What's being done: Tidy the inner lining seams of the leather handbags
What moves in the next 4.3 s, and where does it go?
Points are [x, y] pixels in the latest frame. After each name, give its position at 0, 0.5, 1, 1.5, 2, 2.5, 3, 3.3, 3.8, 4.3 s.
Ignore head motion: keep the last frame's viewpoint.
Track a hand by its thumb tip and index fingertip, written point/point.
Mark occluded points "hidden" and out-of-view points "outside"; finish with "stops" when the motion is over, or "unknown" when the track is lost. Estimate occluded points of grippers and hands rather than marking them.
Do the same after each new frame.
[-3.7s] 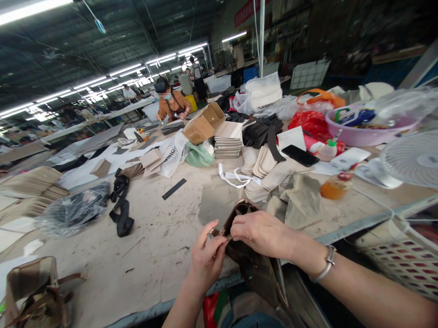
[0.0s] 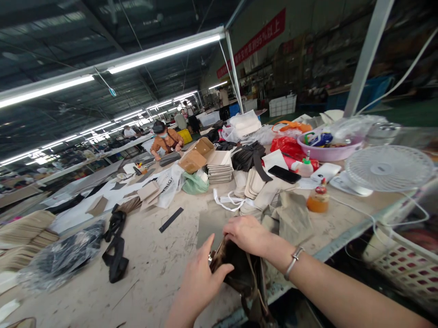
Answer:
brown leather handbag with olive lining: [242, 272] [238, 263] [239, 263] [238, 262] [238, 261] [236, 258] [234, 259] [233, 258] [231, 255] [229, 254]
left hand: [224, 260]/[219, 243] [216, 240]/[217, 252] [221, 241]/[220, 246] [219, 237]/[218, 243] [221, 237]/[220, 237] [219, 235]/[218, 243] [219, 233]/[217, 243] [221, 242]/[220, 242] [223, 222]/[229, 221] [226, 219]/[228, 223]
right hand: [228, 236]/[228, 238] [231, 228]/[234, 222] [235, 223]/[237, 224] [239, 236]/[230, 226] [230, 225]/[231, 224] [227, 219]/[231, 219] [229, 220]/[231, 216] [228, 219]/[228, 216] [230, 224]/[227, 201] [242, 250]/[246, 215]

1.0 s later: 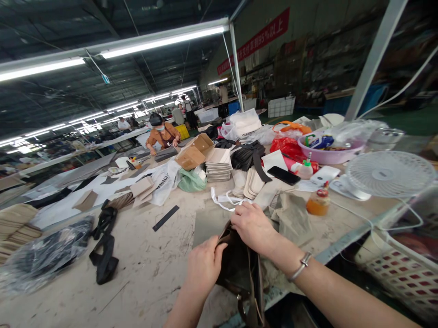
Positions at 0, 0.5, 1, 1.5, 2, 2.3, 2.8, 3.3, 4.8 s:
brown leather handbag with olive lining: [240, 268] [239, 267] [238, 265] [236, 261] [234, 262] [233, 262] [231, 259] [228, 257] [224, 277]
left hand: [221, 244]/[219, 248] [218, 239]/[217, 245] [220, 239]/[219, 239] [218, 237]/[216, 246] [218, 235]/[216, 246] [221, 245]/[219, 244] [223, 223]/[228, 222] [226, 220]/[228, 224] [191, 259]/[185, 268]
right hand: [236, 225]/[238, 226] [240, 239]/[232, 229] [230, 227]/[231, 226] [228, 221]/[231, 220] [229, 221]/[231, 217] [229, 220]/[229, 217] [230, 226]/[227, 202] [244, 255]/[249, 217] [255, 233]/[237, 213]

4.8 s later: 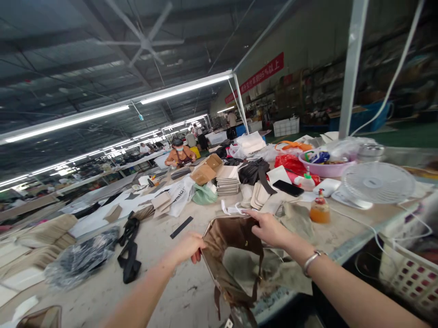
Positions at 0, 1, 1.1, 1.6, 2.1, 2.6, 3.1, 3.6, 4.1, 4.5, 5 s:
brown leather handbag with olive lining: [233, 262] [233, 264] [234, 262] [235, 253] [234, 255] [233, 254] [232, 255] [234, 253] [242, 252] stops
left hand: [207, 248]/[202, 254] [231, 234]/[230, 232] [230, 233]/[229, 233] [229, 229]/[227, 232] [228, 229]/[226, 233] [229, 228]/[226, 232] [228, 228]/[227, 231] [220, 235]/[224, 228] [227, 228]/[231, 227] [228, 223]/[227, 229] [228, 222]/[225, 229]
right hand: [257, 229]/[242, 213] [242, 234]/[243, 238] [242, 231]/[242, 236] [243, 233]/[239, 229] [242, 233]/[236, 218] [236, 227]/[234, 229] [234, 228]/[232, 222] [237, 227]/[243, 233] [242, 225]/[247, 232] stops

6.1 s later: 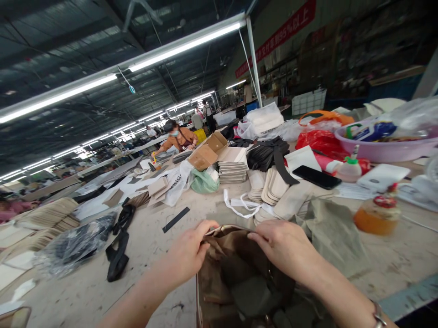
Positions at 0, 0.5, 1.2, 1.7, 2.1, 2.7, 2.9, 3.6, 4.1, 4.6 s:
brown leather handbag with olive lining: [246, 284] [258, 280] [256, 274] [255, 275] [255, 278] [257, 281] [265, 282] [268, 287] [261, 284] [263, 278]
left hand: [204, 245]/[218, 229] [231, 228]/[232, 233] [231, 225]/[231, 231] [230, 225]/[230, 230] [231, 225]/[231, 230] [225, 237]/[224, 226] [226, 251]/[223, 218] [238, 240]/[242, 228] [238, 238]/[244, 233] [237, 234]/[238, 235]
right hand: [254, 234]/[262, 243] [257, 233]/[268, 242] [255, 231]/[267, 241] [248, 232]/[251, 220] [247, 226]/[253, 235] [249, 224]/[251, 231] [252, 221]/[255, 229] [253, 229]/[257, 237] [251, 231]/[256, 239] [251, 229]/[253, 235]

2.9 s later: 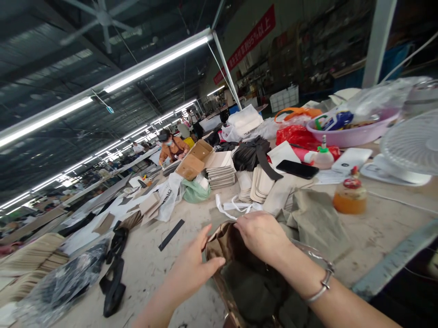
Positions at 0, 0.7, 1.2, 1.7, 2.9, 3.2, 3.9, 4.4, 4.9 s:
brown leather handbag with olive lining: [257, 282] [260, 287] [252, 285] [254, 279] [246, 279] [246, 280] [246, 276] stops
left hand: [217, 259]/[212, 226] [227, 245]/[231, 232] [227, 243]/[233, 237] [227, 240]/[229, 240] [223, 253]/[218, 240] [216, 244]/[219, 246] [215, 239]/[217, 238] [214, 238]/[218, 240] [214, 234]/[215, 238]
right hand: [238, 224]/[243, 231] [240, 232]/[245, 239] [238, 234]/[244, 241] [238, 232]/[241, 237] [227, 236]/[233, 243] [229, 234]/[238, 240] stops

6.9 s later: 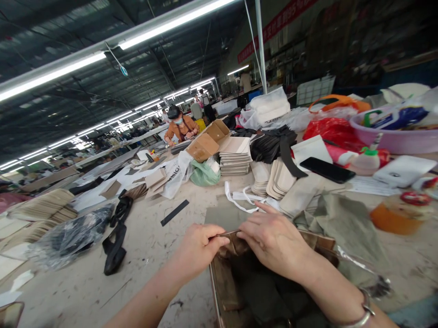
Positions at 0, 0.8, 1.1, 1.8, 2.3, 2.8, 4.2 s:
brown leather handbag with olive lining: [266, 290] [267, 306] [267, 303] [271, 298] [274, 293] [272, 293] outside
left hand: [226, 239]/[225, 251] [221, 249]/[219, 257] [222, 243]/[211, 258] [229, 248]/[228, 244] [235, 252]/[238, 242] [225, 238]/[221, 255] [195, 269]/[206, 253]
right hand: [244, 233]/[250, 242] [237, 242]/[243, 253] [236, 239]/[244, 247] [249, 238]/[249, 243] [247, 237]/[239, 213] [329, 191]/[293, 178] unknown

